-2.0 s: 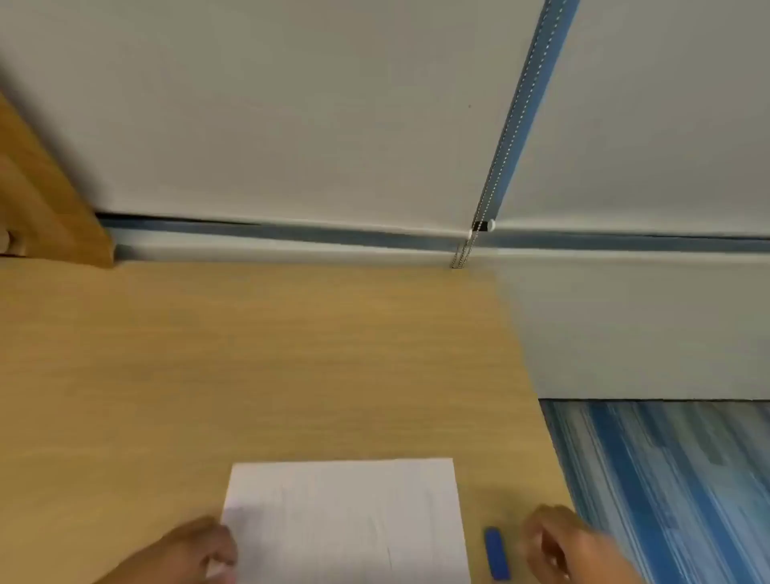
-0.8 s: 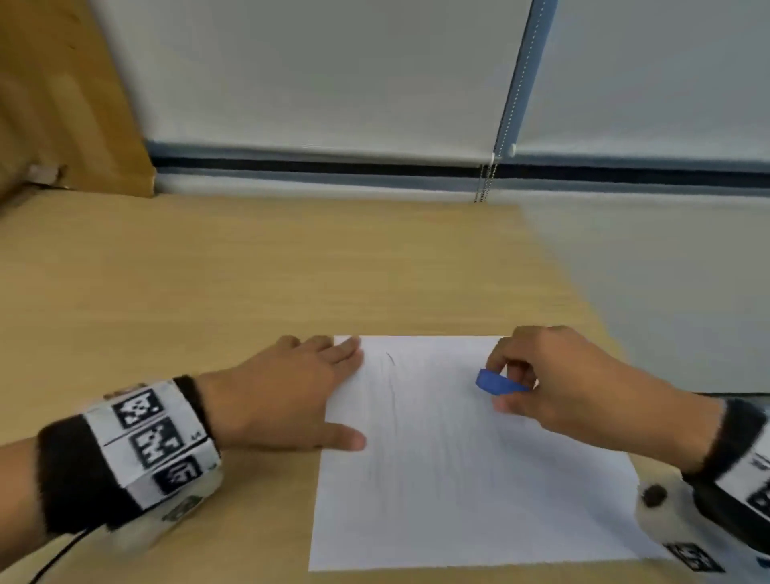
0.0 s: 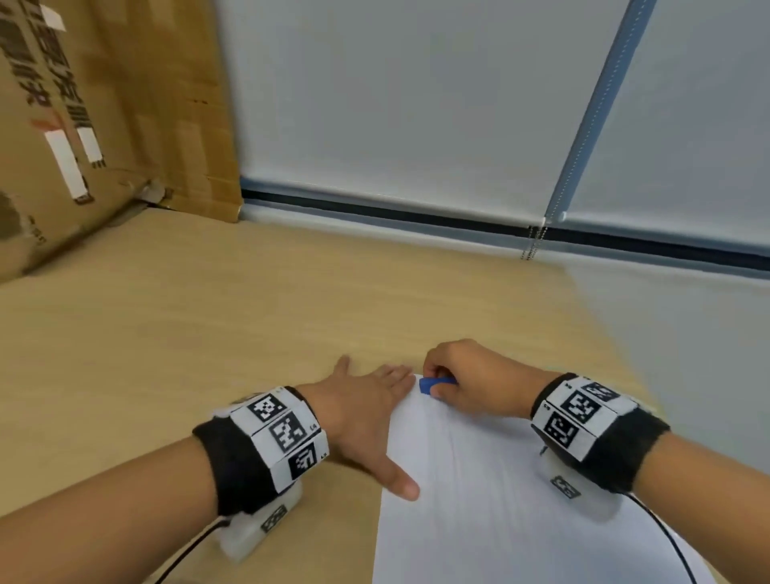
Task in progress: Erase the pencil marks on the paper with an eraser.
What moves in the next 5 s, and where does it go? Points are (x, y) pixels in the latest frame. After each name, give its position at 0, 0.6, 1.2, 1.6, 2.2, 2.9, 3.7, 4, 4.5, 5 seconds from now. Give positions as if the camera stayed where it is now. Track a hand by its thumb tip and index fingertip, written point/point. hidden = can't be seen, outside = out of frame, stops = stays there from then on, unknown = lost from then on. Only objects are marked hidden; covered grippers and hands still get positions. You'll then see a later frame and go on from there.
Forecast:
blue eraser: (434, 385) (430, 382) (429, 398) (440, 387) (438, 391) (429, 382) (433, 400) (431, 403) (434, 404) (434, 397)
right hand: (434, 383)/(430, 381) (425, 384)/(426, 382) (424, 397)/(434, 397) (434, 388)/(448, 389) (434, 391)/(454, 397) (427, 380)/(449, 392) (431, 397)/(460, 415) (431, 400)/(457, 417) (433, 403)/(455, 415) (434, 393)/(458, 408)

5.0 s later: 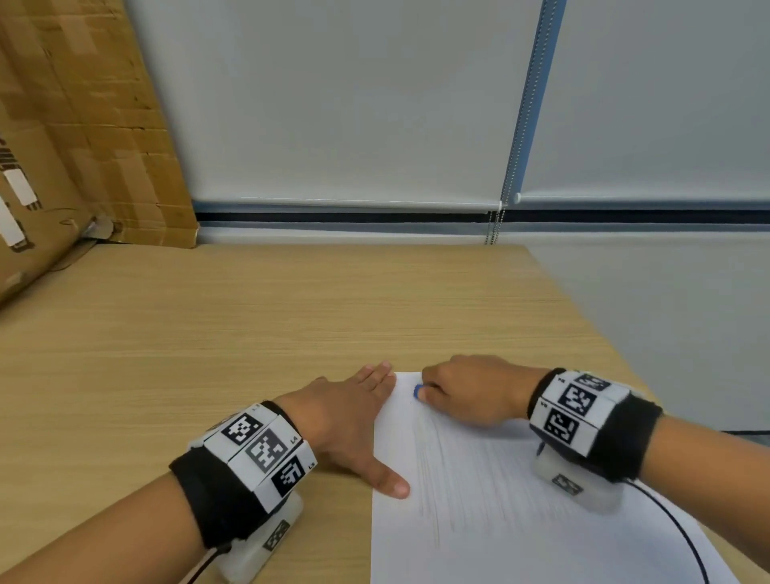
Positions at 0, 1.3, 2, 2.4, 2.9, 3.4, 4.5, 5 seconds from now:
blue eraser: (419, 391) (416, 386) (409, 407) (423, 389) (408, 403) (419, 385) (418, 409) (411, 422)
left hand: (401, 497)/(394, 371) (385, 507)/(382, 376) (385, 508)/(383, 376) (386, 508)/(385, 376) (385, 508)/(382, 376) (397, 489)/(404, 380) (382, 512)/(402, 377) (380, 512)/(402, 378)
right hand: (415, 388)/(440, 398) (413, 387)/(434, 398) (408, 404)/(437, 416) (418, 390)/(447, 401) (406, 399)/(433, 409) (417, 382)/(437, 390) (415, 407)/(444, 415) (412, 418)/(441, 428)

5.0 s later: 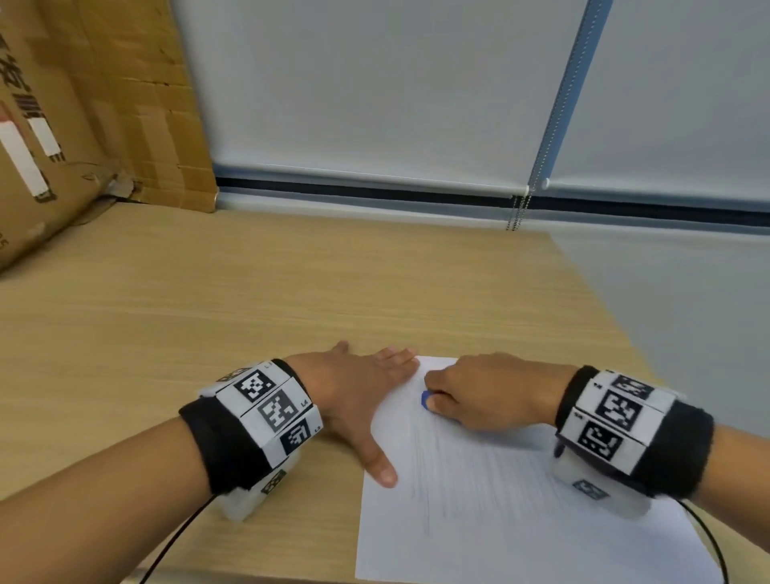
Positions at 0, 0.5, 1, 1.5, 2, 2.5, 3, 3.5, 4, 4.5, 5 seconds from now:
blue eraser: (426, 399) (430, 367) (429, 362) (404, 412) (411, 412) (429, 386) (420, 413) (424, 417) (436, 394) (426, 418) (411, 447)
right hand: (426, 395)/(456, 406) (426, 367)/(453, 380) (425, 358)/(450, 374) (402, 409)/(431, 416) (408, 409)/(436, 419) (425, 385)/(454, 396) (416, 407)/(451, 418) (424, 413)/(453, 422) (432, 391)/(460, 402) (421, 414)/(459, 425) (407, 440)/(439, 447)

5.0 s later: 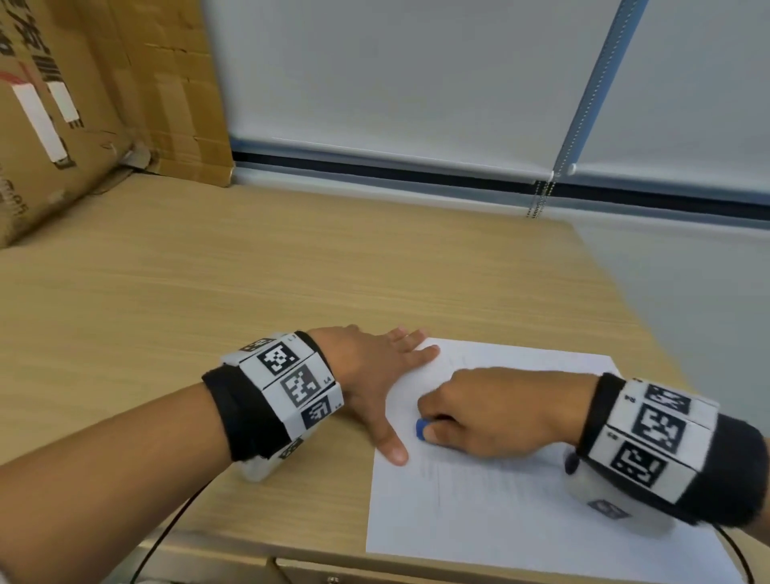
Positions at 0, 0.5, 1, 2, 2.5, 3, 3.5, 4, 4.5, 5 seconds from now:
blue eraser: (422, 429) (425, 416) (422, 453) (433, 444) (438, 460) (446, 395) (448, 449) (446, 385) (452, 418) (450, 431)
right hand: (418, 421)/(450, 430) (417, 413)/(457, 423) (414, 443)/(455, 452) (426, 432)/(467, 441) (436, 445)/(480, 448) (441, 393)/(478, 404) (442, 441)/(484, 437) (442, 380)/(481, 386) (445, 411)/(485, 411) (446, 424)/(490, 427)

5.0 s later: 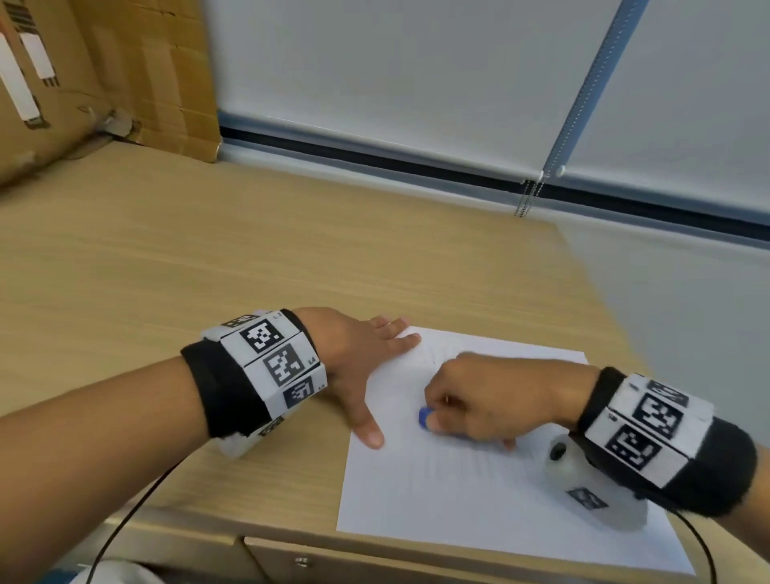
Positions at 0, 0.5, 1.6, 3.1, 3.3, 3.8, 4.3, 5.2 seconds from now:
blue eraser: (427, 418) (419, 398) (404, 471) (422, 471) (423, 434) (426, 429) (424, 472) (424, 336)
left hand: (370, 445)/(416, 331) (370, 446)/(417, 332) (369, 447)/(414, 331) (373, 482)/(417, 346) stops
right hand: (424, 411)/(466, 416) (412, 393)/(455, 409) (399, 462)/(441, 461) (415, 456)/(461, 457) (417, 430)/(462, 435) (424, 428)/(469, 432) (421, 460)/(465, 461) (416, 332)/(428, 330)

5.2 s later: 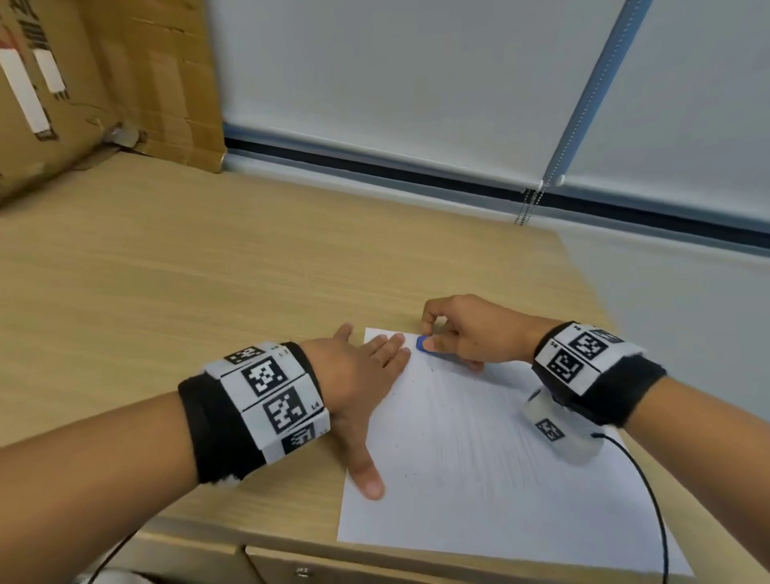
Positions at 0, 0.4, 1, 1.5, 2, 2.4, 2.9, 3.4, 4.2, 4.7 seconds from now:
blue eraser: (425, 344) (424, 350) (431, 378) (433, 421) (436, 392) (430, 434) (440, 413) (442, 436) (445, 498) (454, 473)
left hand: (372, 494)/(407, 343) (372, 493)/(405, 342) (372, 492)/(411, 345) (370, 492)/(413, 346) (367, 492)/(421, 352) (367, 490)/(423, 352) (367, 490)/(422, 350) (367, 487)/(421, 349) stops
right hand: (417, 341)/(429, 338) (417, 349)/(429, 348) (424, 378)/(435, 376) (430, 414)/(444, 408) (429, 390)/(445, 389) (425, 432)/(443, 427) (432, 414)/(449, 413) (431, 436)/(449, 435) (435, 483)/(455, 484) (445, 462)/(467, 468)

